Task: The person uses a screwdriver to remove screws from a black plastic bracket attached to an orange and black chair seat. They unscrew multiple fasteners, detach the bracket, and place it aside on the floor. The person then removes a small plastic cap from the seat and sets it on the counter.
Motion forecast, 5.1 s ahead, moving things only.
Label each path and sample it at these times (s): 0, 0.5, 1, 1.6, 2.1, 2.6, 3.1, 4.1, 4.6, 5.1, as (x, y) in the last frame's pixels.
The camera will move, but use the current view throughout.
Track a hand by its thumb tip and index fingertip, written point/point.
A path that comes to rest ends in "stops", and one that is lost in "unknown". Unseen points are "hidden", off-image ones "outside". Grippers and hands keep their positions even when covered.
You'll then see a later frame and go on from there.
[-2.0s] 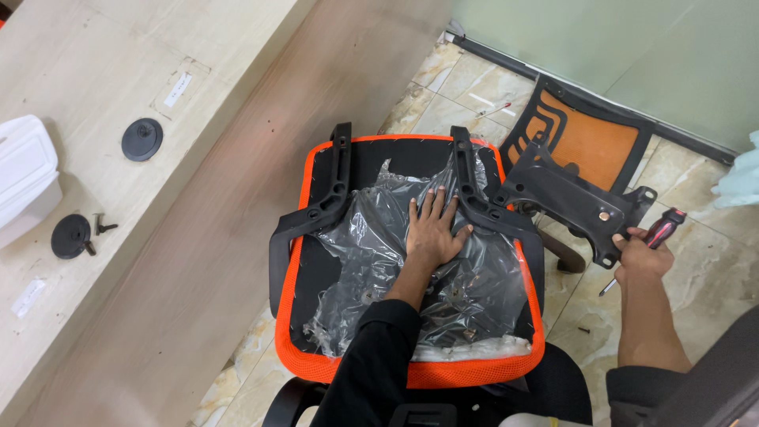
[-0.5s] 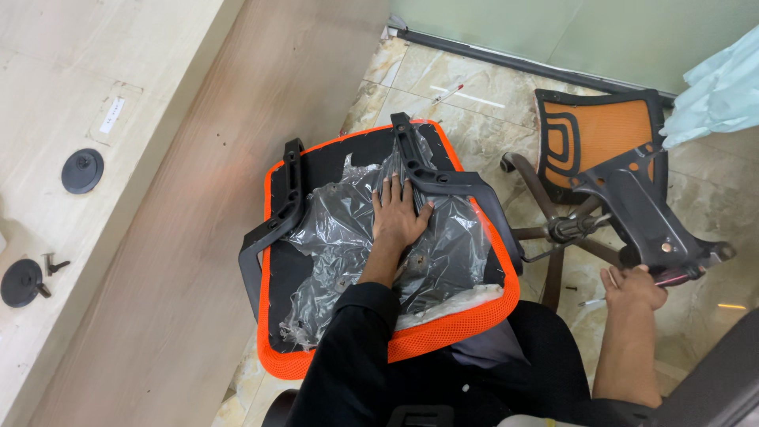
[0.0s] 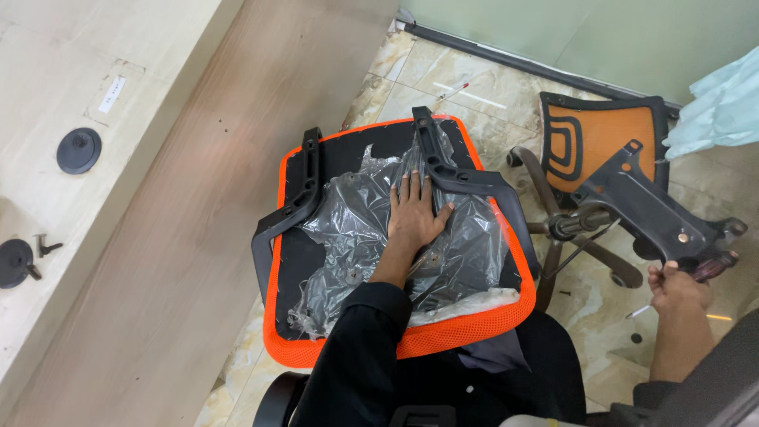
orange and black chair seat: (397, 241) (403, 238) (405, 233) (404, 227) (419, 213) (427, 255) (395, 259) (396, 263) (378, 256) (378, 256)
chair base with black mounting plate: (617, 217) (609, 203) (594, 134) (575, 134) stops
red and black screwdriver: (690, 280) (673, 254) (632, 222) (535, 201) (544, 201) (568, 225) (543, 194) (389, 191) (341, 227) (336, 219)
left hand: (450, 204)/(424, 175) (464, 214)/(458, 178) (473, 220)/(463, 185) (460, 210)/(456, 186) (326, 196)/(285, 186) (325, 256)/(299, 251) (293, 286)/(266, 283) (330, 245)/(302, 222) (192, 212)/(188, 205) (88, 190)/(82, 182)
right hand: (664, 259)/(685, 264) (652, 250)/(669, 257) (603, 221)/(610, 215) (523, 206)/(542, 194) (529, 204)/(549, 199) (553, 223)/(572, 213) (526, 197)/(530, 190) (373, 204)/(379, 195) (332, 224)/(340, 233) (326, 228)/(332, 224)

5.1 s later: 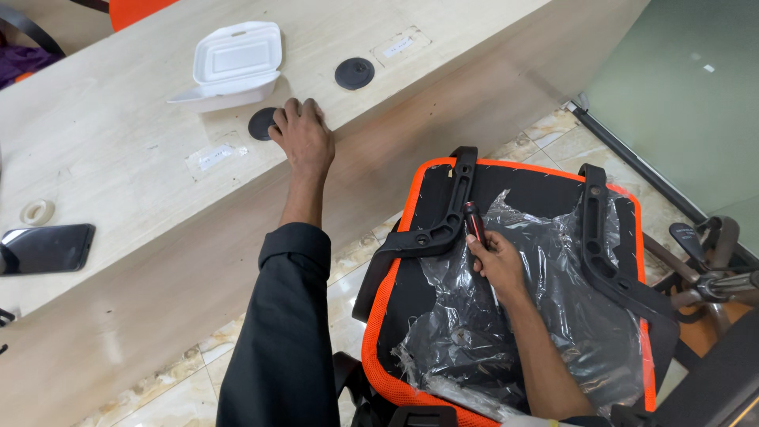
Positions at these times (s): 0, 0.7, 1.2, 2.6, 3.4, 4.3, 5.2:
red and black screwdriver: (479, 237) (483, 240) (491, 241) (539, 278) (567, 307) (567, 290) (578, 297)
clear plastic sheet: (528, 308) (528, 308) (528, 308) (528, 308) (522, 311) (519, 297) (520, 290)
dark metal screws: (288, 124) (285, 118) hidden (513, 274) hidden (479, 279) hidden
left hand: (318, 115)/(316, 107) (297, 110)/(284, 124) (327, 101)/(332, 131) (516, 271)/(527, 262) (521, 317)/(522, 306) (480, 266)/(479, 259) (491, 288)/(479, 276)
right hand: (470, 240)/(471, 239) (474, 241)/(473, 243) (487, 237)/(484, 244) (520, 286)/(529, 271) (552, 322)/(561, 305) (555, 301)/(568, 286) (567, 310)/(586, 291)

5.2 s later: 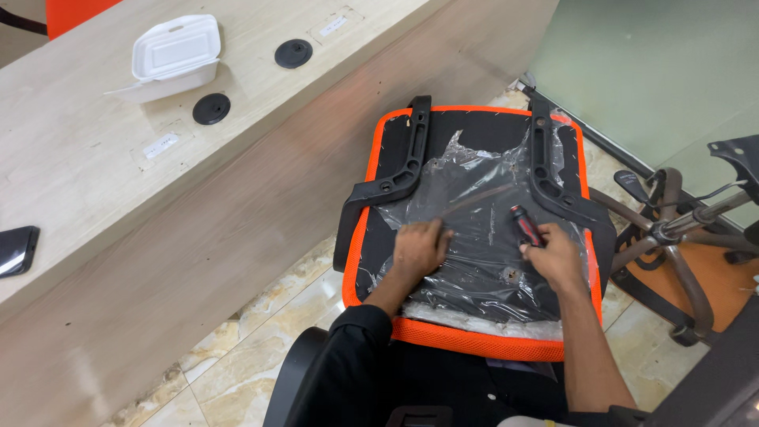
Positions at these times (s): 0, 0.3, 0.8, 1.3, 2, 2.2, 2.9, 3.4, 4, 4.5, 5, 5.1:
red and black screwdriver: (531, 235) (549, 232) (523, 244) (523, 244) (522, 231) (535, 227) (513, 225) (515, 231) (485, 277) (532, 234) (480, 258) (483, 260)
clear plastic sheet: (477, 231) (471, 234) (490, 234) (485, 234) (500, 241) (511, 248) (511, 266) (515, 265) (498, 258) (532, 260) (521, 219) (507, 222)
dark metal screws: hidden hidden hidden (435, 220) hidden hidden hidden (482, 257) hidden hidden hidden hidden
left hand: (450, 232)/(439, 225) (414, 227)/(385, 219) (471, 235)/(469, 216) (443, 218)/(443, 219) (468, 246)/(471, 242) (503, 257)/(502, 257) (501, 268)/(499, 271) (498, 260)/(492, 244) (471, 219)/(476, 222) (493, 271)/(484, 262) (475, 231)/(484, 237) (481, 235)/(475, 234)
right hand: (523, 248)/(538, 229) (541, 243)/(557, 226) (513, 255)/(519, 240) (517, 257)/(525, 241) (506, 245)/(511, 234) (513, 233)/(519, 227) (500, 238)/(512, 240) (501, 243)/(511, 243) (468, 300)/(466, 284) (510, 242)/(514, 241) (463, 273)/(470, 240) (464, 269)/(468, 244)

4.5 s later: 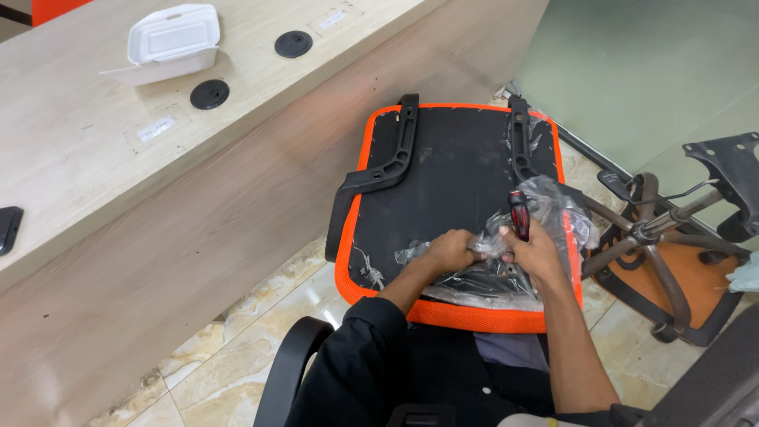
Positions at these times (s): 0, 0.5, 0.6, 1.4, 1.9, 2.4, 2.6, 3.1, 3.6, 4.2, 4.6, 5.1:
red and black screwdriver: (522, 222) (473, 243) (476, 245) (482, 217) (449, 226) (408, 231) (409, 234) (400, 234) (399, 236) (418, 231) (443, 243) (453, 239)
clear plastic sheet: (522, 247) (511, 205) (498, 208) (452, 209) (472, 219) (476, 236) (475, 236) (478, 237) (482, 234) (542, 236) (543, 232) (580, 236)
left hand: (485, 258)/(475, 251) (468, 218)/(476, 225) (473, 223)/(467, 223) (451, 199)/(465, 214) (429, 192)/(442, 214) (418, 238)/(399, 233) (418, 238)/(400, 234) (414, 237)/(394, 234) (411, 237)/(392, 234) (428, 238)/(414, 234) (455, 249)/(444, 236) (456, 248)/(448, 236)
right hand: (501, 229)/(505, 229) (456, 256)/(463, 227) (457, 252)/(461, 230) (466, 230)/(475, 226) (454, 225)/(447, 210) (402, 276)/(411, 267) (408, 271)/(424, 268) (411, 272)/(417, 259) (433, 238)/(435, 241) (460, 275)/(469, 259) (476, 250)/(489, 248) (495, 274)/(506, 261)

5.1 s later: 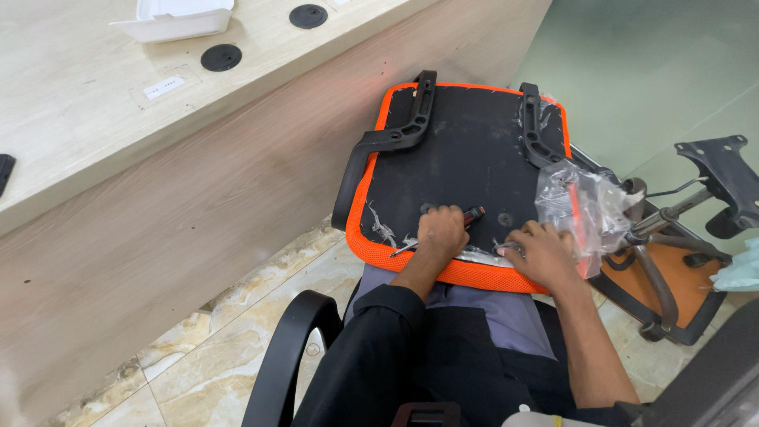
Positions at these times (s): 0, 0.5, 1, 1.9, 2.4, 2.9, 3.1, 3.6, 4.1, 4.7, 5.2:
red and black screwdriver: (457, 223) (502, 237) (502, 238) (503, 233) (505, 231) (503, 230) (502, 232) (488, 181) (498, 196) (552, 202) (567, 191)
clear plastic sheet: (581, 213) (555, 225) (619, 241) (579, 257) (598, 253) (647, 333) (667, 315) (653, 335) stops
left hand: (460, 231)/(452, 221) (499, 246)/(492, 234) (502, 246)/(490, 232) (501, 244)/(490, 233) (498, 243)/(488, 232) (501, 243)/(489, 231) (505, 242)/(487, 230) (507, 183)/(483, 198) (521, 191)/(496, 206) (487, 203)/(491, 197) (501, 199)/(500, 206)
right hand: (498, 254)/(508, 244) (520, 242)/(536, 242) (512, 256)/(534, 229) (557, 243)/(571, 235) (600, 247)/(612, 246) (602, 299)/(669, 295) (596, 264)/(627, 249) (489, 214)/(492, 195) (497, 212)/(496, 196) (541, 199)/(558, 187) (549, 188)/(570, 179)

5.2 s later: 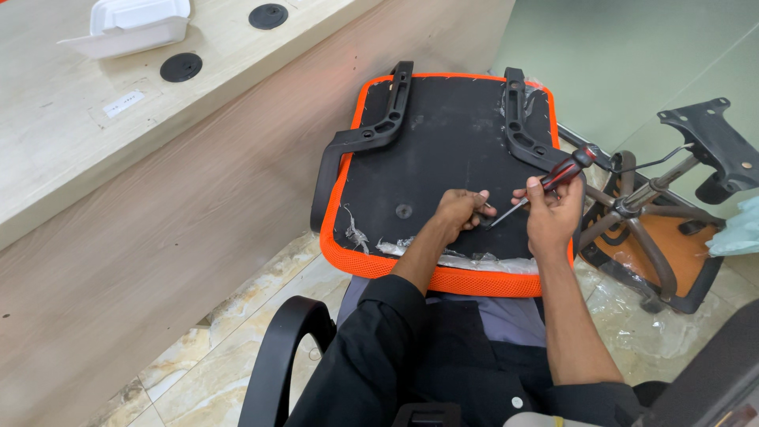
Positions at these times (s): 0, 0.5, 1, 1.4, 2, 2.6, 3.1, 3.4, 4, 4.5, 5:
red and black screwdriver: (550, 181) (565, 176) (546, 177) (542, 178) (559, 174) (534, 185) (528, 173) (538, 179) (535, 172) (528, 175) (528, 177)
left hand: (486, 193)/(486, 200) (497, 219)/(499, 210) (479, 214)/(481, 213) (486, 212)/(491, 210) (487, 216)/(490, 209) (491, 217)/(490, 206) (496, 216)/(491, 207) stops
right hand: (532, 179)/(553, 169) (552, 178)/(580, 161) (529, 182)/(556, 163) (524, 185)/(551, 164) (541, 182)/(577, 152) (505, 183)/(533, 184) (495, 181)/(515, 181) (505, 185)/(525, 157) (505, 173)/(522, 158) (497, 186)/(517, 177) (492, 185)/(518, 187)

